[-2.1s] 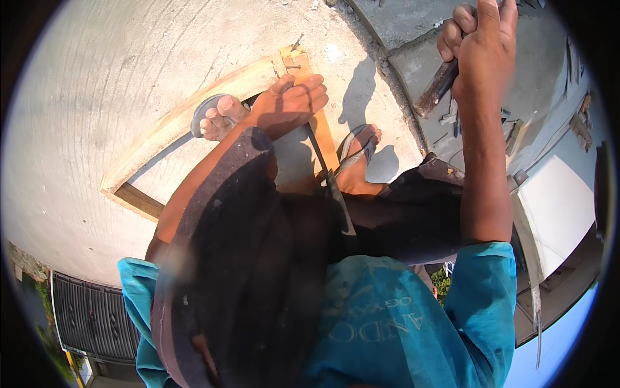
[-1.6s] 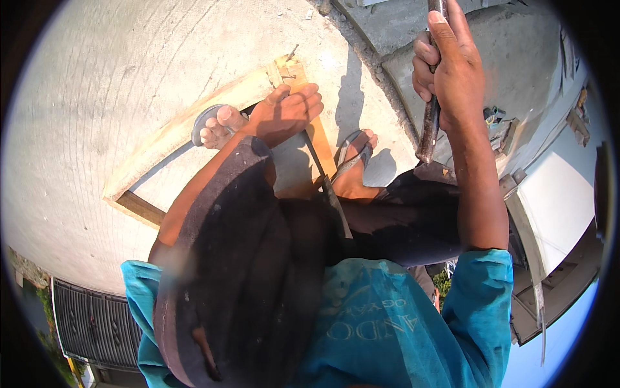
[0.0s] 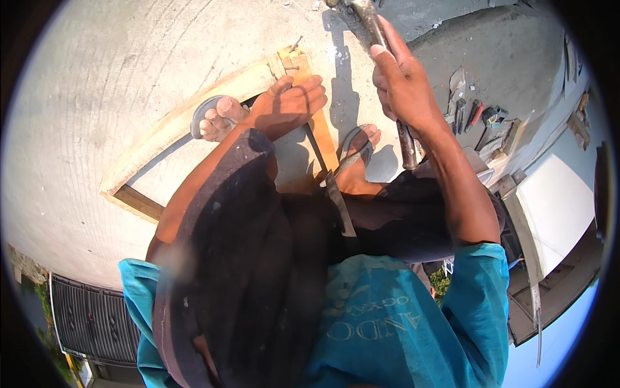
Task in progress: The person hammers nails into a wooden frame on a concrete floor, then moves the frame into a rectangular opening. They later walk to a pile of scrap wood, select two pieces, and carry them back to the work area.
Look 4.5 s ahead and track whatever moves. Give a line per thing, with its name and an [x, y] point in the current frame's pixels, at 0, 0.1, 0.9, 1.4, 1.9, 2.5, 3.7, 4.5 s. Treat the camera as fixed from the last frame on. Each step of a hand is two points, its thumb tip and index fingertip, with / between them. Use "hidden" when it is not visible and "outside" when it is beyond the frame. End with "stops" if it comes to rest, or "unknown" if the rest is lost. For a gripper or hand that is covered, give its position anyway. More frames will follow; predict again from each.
hatchet with metal handle: [385, 58] [382, 66] [394, 61] [435, 62] [436, 63] [402, 42] [424, 52] [415, 55]
left hand: [302, 105]/[316, 96] [301, 99]/[314, 89] [303, 97]/[314, 89] [296, 96]/[310, 88] [295, 93]/[308, 87] [306, 110]/[315, 98] [309, 72]/[273, 35] [308, 74]/[276, 41]
right hand: [378, 48]/[374, 33] [381, 52]/[370, 34] [382, 43]/[372, 20] [418, 12]/[419, 6] [440, 17]/[432, 30] [385, 55]/[383, 40] [406, 8]/[402, 25] [392, 18]/[391, 38]

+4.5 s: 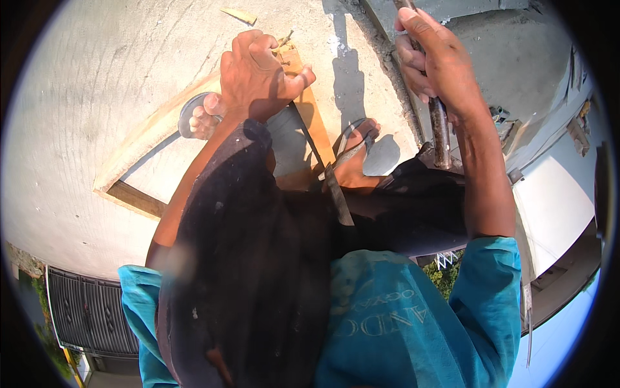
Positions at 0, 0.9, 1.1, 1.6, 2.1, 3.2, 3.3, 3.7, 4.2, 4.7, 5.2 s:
hatchet with metal handle: [423, 63] [447, 69] [369, 69] [426, 70] [342, 65] [329, 56] stops
rectangular wooden frame: [217, 136] [217, 134] [219, 130] [218, 137] [220, 134] [386, 149] [398, 159] [415, 148] stops
white plastic bucket: hidden hidden hidden hidden hidden [500, 195] [500, 195] [468, 181] [466, 171] [459, 161] [459, 161]
left hand: [308, 71]/[276, 36] [309, 73]/[272, 39] [310, 73]/[278, 40] [309, 72]/[272, 39] [307, 67]/[275, 39] [258, 59]/[252, 38] [255, 61]/[248, 38] [141, 57]/[137, 39] [83, 55]/[81, 36] unknown
right hand: [404, 22]/[399, 42] outside/[431, 13] [371, 37]/[379, 57] [391, 11]/[385, 29] [346, 31]/[354, 30] [450, 90]/[450, 78] [512, 123]/[515, 113] [470, 171]/[473, 175] [463, 158]/[460, 153] [440, 142]/[439, 138] [439, 136]/[436, 137]

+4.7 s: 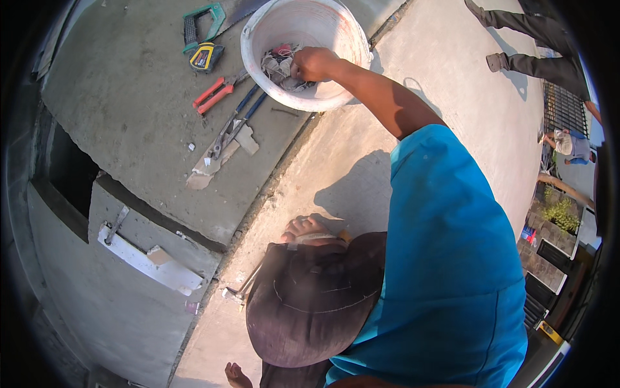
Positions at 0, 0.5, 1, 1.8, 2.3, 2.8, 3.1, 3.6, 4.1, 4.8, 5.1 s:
hatchet with metal handle: [248, 280] [248, 280] [248, 280] [248, 280] [248, 280] [248, 280] [248, 280] [245, 277] [220, 316] [225, 332] [221, 340]
rectangular wooden frame: [249, 294] [249, 294] [249, 294] [249, 294] [332, 267] [318, 290] [316, 289] [310, 310] stops
metal nail: hidden hidden [269, 51] [245, 360] [273, 360] [293, 358] [303, 357] [246, 304] [246, 296] stops
left hand: [234, 366]/[227, 363] [248, 367]/[241, 365] [276, 371]/[274, 370] [246, 360]/[242, 349] [336, 339]/[339, 335] [322, 341]/[326, 339] [303, 351]/[304, 347] [246, 307]/[249, 301] [248, 300]/[251, 293] [249, 295]/[252, 289] [250, 295]/[251, 289]
right hand: [302, 73]/[300, 72] [296, 75]/[304, 70] [260, 52]/[262, 53] [240, 358]/[232, 354] [258, 285]/[250, 276] [256, 281]/[252, 275] [236, 275]/[227, 272] [255, 263]/[241, 264] [218, 300]/[213, 303] [219, 322]/[217, 316] [218, 330]/[218, 323]

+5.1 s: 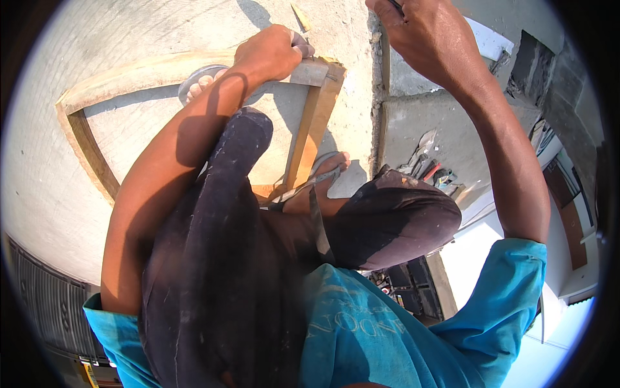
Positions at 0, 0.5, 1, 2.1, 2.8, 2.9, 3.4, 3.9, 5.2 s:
hatchet with metal handle: [395, 8] [368, 24] [477, 108] [460, 144] [453, 115] [437, 98] [397, 19] [467, 77] [368, 42]
left hand: [303, 51]/[304, 54] [299, 50]/[292, 50] [302, 54]/[286, 37] [321, 86]/[299, 85] [320, 87]/[292, 84] [330, 87]/[293, 82] [339, 88]/[280, 75] [343, 91]/[290, 74] [342, 90]/[309, 81]
right hand: [396, 22]/[372, 0] [386, 24]/[364, 1] [448, 73]/[430, 32] [417, 103]/[413, 79] [397, 75]/[384, 50] [383, 68]/[364, 45] [391, 17]/outside outside [370, 2]/[374, 4]

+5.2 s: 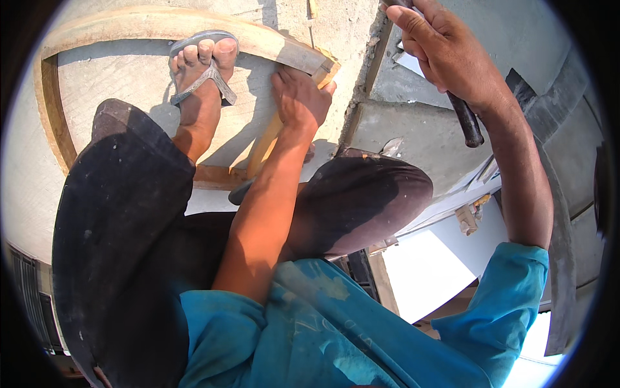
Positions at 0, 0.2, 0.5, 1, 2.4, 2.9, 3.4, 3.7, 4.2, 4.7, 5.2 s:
hatchet with metal handle: [431, 48] [460, 63] [462, 70] [460, 65] [376, 38] [494, 76] [456, 32] [510, 87] [456, 45] [446, 113] [520, 73]
rectangular wooden frame: [176, 97] [176, 96] [177, 98] [180, 93] [181, 92] [187, 83] [181, 95] [190, 79] [189, 93] [184, 88] [179, 93]
left hand: [327, 83]/[296, 67] [329, 82]/[297, 65] [330, 84]/[290, 67] [330, 85]/[294, 69] [334, 81]/[301, 73] [337, 85]/[307, 80] [335, 84]/[305, 78] [336, 91]/[304, 74] [335, 90]/[304, 81] [333, 91]/[305, 78] [334, 70]/[291, 73]
right hand: [403, 11]/[398, 13] outside outside outside [377, 34]/[396, 35] outside outside outside outside [395, 37]/[400, 20] [488, 81]/[490, 60]

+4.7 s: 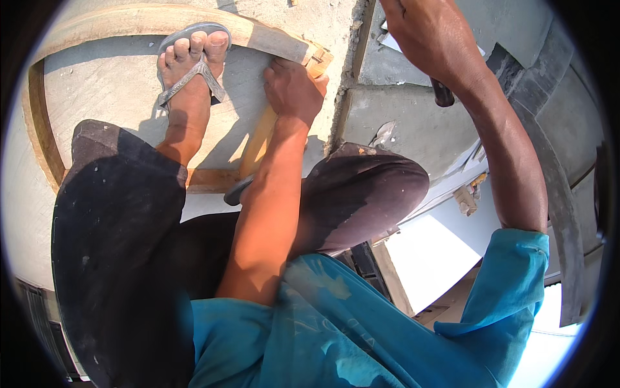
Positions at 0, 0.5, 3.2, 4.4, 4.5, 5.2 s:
hatchet with metal handle: [438, 82] [506, 30] [342, 36] [353, 45] [393, 70] [392, 74]
rectangular wooden frame: [167, 97] [162, 101] [237, 295] [350, 199] [363, 179] [288, 172]
left hand: [318, 81]/[288, 71] [316, 58]/[273, 67] unknown
right hand: [374, 11]/outside [476, 40]/[474, 20] [293, 75]/[324, 16] [358, 56]/[347, 41] [387, 73]/[384, 62] [396, 55]/[385, 44]

